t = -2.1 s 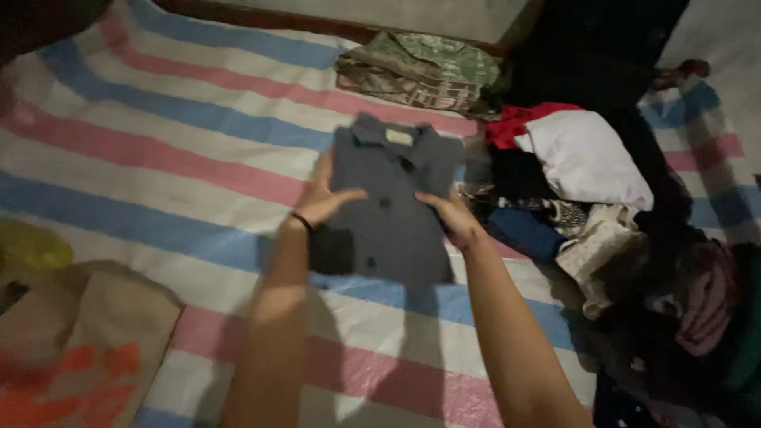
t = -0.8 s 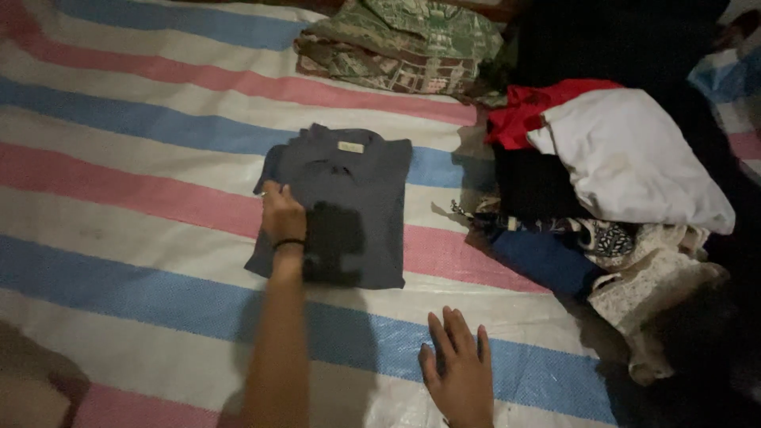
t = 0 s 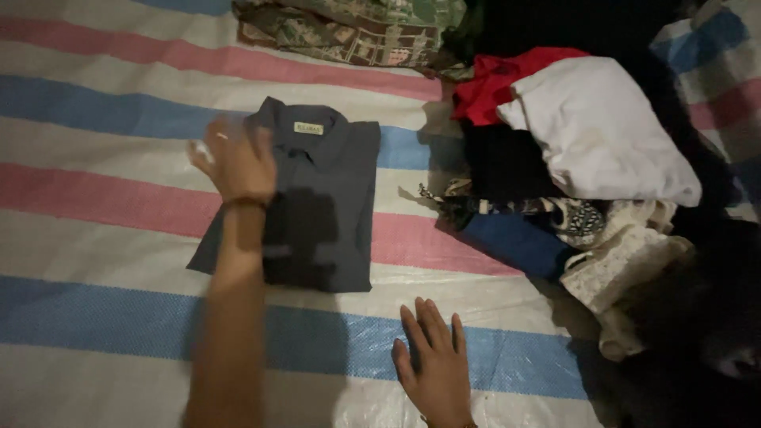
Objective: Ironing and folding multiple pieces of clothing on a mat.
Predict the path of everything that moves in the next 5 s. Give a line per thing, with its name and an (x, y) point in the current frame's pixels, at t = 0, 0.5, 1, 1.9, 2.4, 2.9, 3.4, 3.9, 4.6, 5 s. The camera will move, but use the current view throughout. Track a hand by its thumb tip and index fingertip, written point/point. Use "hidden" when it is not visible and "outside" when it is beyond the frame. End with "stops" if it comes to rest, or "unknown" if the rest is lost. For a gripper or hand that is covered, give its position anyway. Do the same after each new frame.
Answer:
left hand: (273, 143)/(250, 128) (341, 293)/(324, 250) outside outside outside outside outside outside outside outside
right hand: (400, 346)/(407, 311) (402, 354)/(408, 319) (707, 306)/(694, 298) unknown

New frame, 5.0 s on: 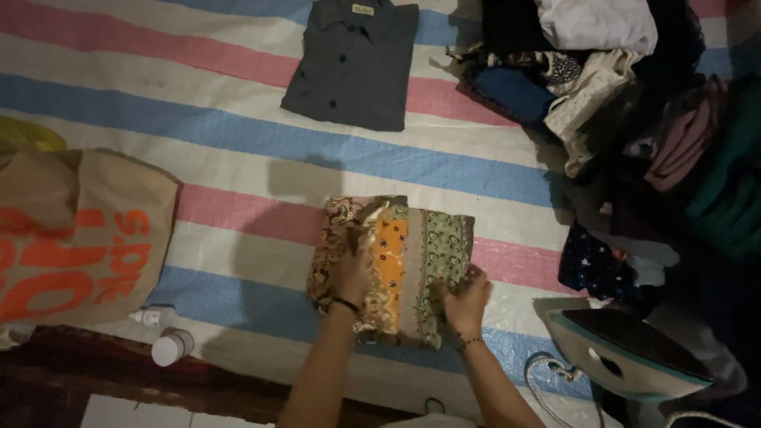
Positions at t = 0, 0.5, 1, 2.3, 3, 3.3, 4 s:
orange and olive patchwork pants: (394, 270) (395, 263) (396, 269) (403, 265) (400, 256) (402, 257) (457, 233)
left hand: (366, 244)/(369, 251) (272, 268)/(276, 265) (282, 285)/(258, 267) (314, 252)/(336, 239) (309, 264)/(313, 246) (328, 247)/(327, 228) (331, 252)/(321, 227)
right hand: (438, 281)/(480, 264) (472, 226)/(479, 231) (402, 289)/(413, 253) (328, 298)/(334, 280) (362, 289)/(338, 263) (344, 267)/(324, 250) (617, 176)/(587, 150)

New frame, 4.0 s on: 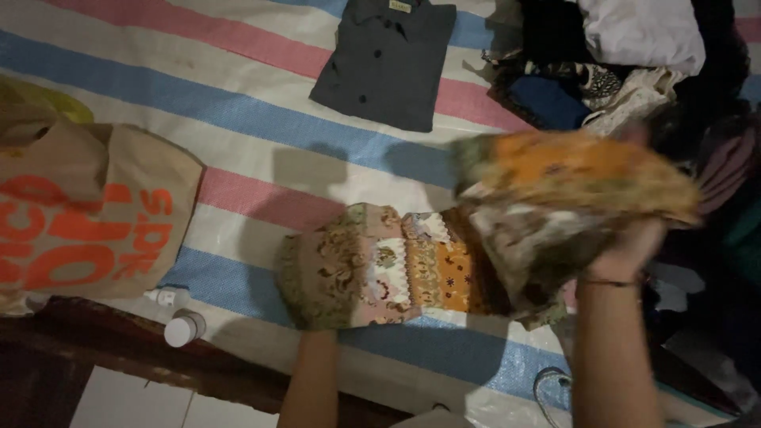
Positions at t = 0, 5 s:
orange and olive patchwork pants: (487, 244) (353, 277)
white and teal clothes iron: (678, 386) (518, 253)
right hand: (662, 199)/(631, 169) (509, 240)/(526, 228)

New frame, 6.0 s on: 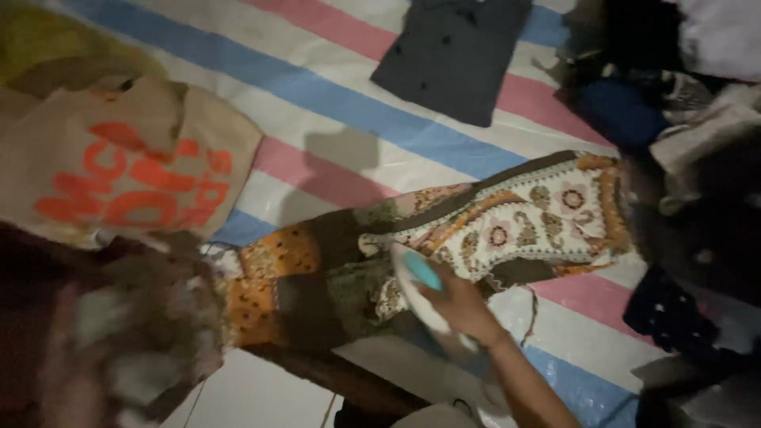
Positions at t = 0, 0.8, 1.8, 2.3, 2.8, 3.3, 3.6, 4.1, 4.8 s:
orange and olive patchwork pants: (369, 267) (406, 260) (423, 270) (471, 242) (470, 239) (469, 240) (458, 249) (429, 267) (465, 250)
white and teal clothes iron: (428, 295) (457, 284) (404, 264) (570, 341) (439, 249) (405, 256) (485, 258) (578, 304) (667, 370)
left hand: (114, 336)/(74, 286) (244, 311)/(203, 313) (270, 336)/(256, 309) (491, 271)/(469, 234) (391, 271)/(376, 248) (385, 263)/(356, 243) (388, 290)/(357, 285) (346, 286)/(325, 260) (452, 257)/(440, 228)
right hand: (418, 280)/(424, 249) (446, 274)/(459, 250) (401, 260)/(413, 230) (586, 328)/(595, 306) (433, 239)/(445, 217) (406, 267)/(414, 228) (495, 255)/(506, 227) (607, 295)/(624, 271) (686, 399)/(705, 395)

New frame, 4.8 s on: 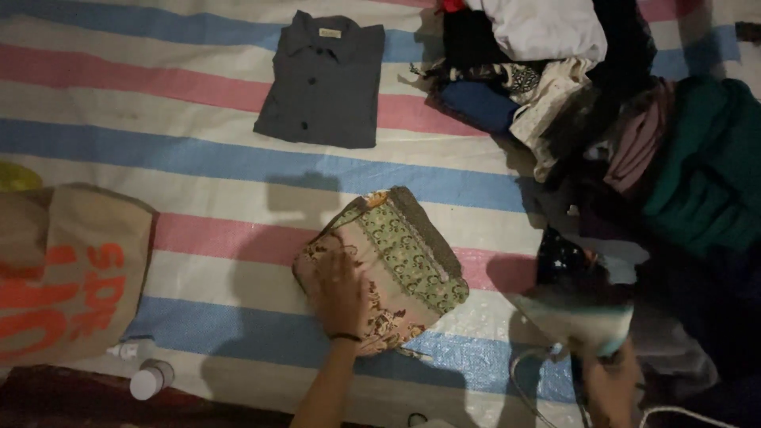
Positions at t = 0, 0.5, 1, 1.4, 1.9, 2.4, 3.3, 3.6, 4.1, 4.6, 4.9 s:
orange and olive patchwork pants: (383, 267) (382, 290) (378, 290) (372, 284) (406, 259) (376, 276) (383, 279) (385, 279) (365, 126) (328, 98) (315, 89)
white and teal clothes iron: (577, 319) (608, 336) stops
left hand: (364, 277)/(346, 254) (336, 313)/(306, 303) (332, 321)/(302, 308) (325, 328)/(301, 318) (425, 323)/(428, 279) (391, 342)/(399, 324) (320, 246)/(308, 253) (364, 312)/(319, 304) (302, 129)/(302, 115) (277, 114)/(249, 115) (265, 104)/(236, 98)
right hand: (577, 338)/(590, 329) (589, 361)/(611, 361) (407, 258)/(418, 238) (404, 233)/(413, 218) (435, 265)/(422, 248) (476, 276)/(465, 277) (428, 266)/(447, 270) (396, 292)/(411, 275) (377, 110)/(386, 78) (377, 172)/(392, 148) (376, 163)/(390, 139)

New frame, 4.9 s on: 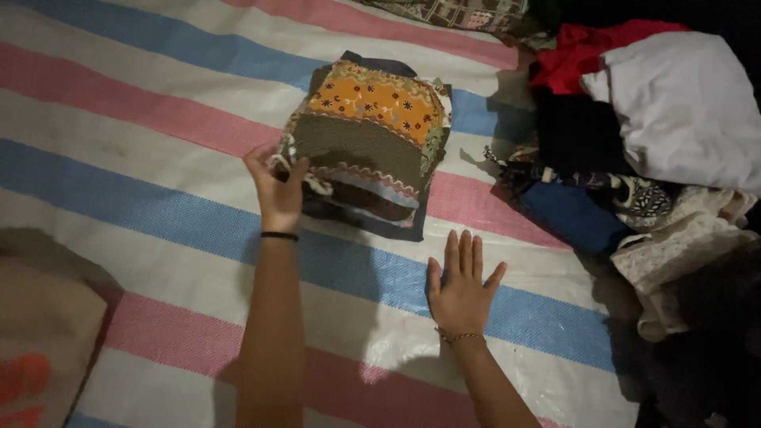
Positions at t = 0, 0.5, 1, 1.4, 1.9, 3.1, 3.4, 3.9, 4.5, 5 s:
dark green top: outside outside outside outside hidden (425, 420) (425, 420) (425, 420) outside (427, 419)
brown McDonald's paper bag: (42, 351) (42, 351) (42, 351) (42, 351) (42, 351) outside outside outside stops
left hand: (305, 159)/(270, 147) (407, 192)/(376, 138) (376, 418)/(368, 376) outside/(359, 416) outside (104, 344)/(108, 306) (97, 339)/(103, 298) (181, 362)/(171, 334) outside outside
right hand: (433, 263)/(456, 233) (438, 257)/(462, 227) (641, 246)/(672, 225) outside unknown

